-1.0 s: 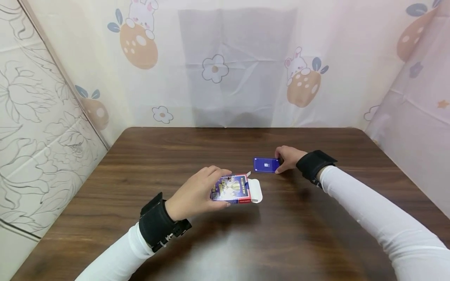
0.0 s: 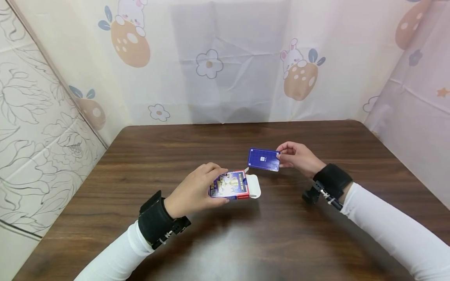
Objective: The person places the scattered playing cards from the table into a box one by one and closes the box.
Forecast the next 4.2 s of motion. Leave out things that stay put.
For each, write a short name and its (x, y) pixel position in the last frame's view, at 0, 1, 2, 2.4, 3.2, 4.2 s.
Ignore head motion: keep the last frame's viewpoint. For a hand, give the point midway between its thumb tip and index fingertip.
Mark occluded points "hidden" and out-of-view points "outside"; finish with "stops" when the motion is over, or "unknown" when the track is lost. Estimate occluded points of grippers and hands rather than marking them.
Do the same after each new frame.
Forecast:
purple and red card box: (229, 185) (230, 184) (231, 184) (232, 184) (235, 185) (239, 186)
blue playing card: (264, 159) (267, 176) (257, 182) (254, 182) (250, 184) hidden
left hand: (235, 188) (236, 187) (237, 187) (238, 187) (242, 188) (246, 189)
right hand: (285, 154) (292, 169) (280, 173) (274, 173) (273, 183) (269, 182)

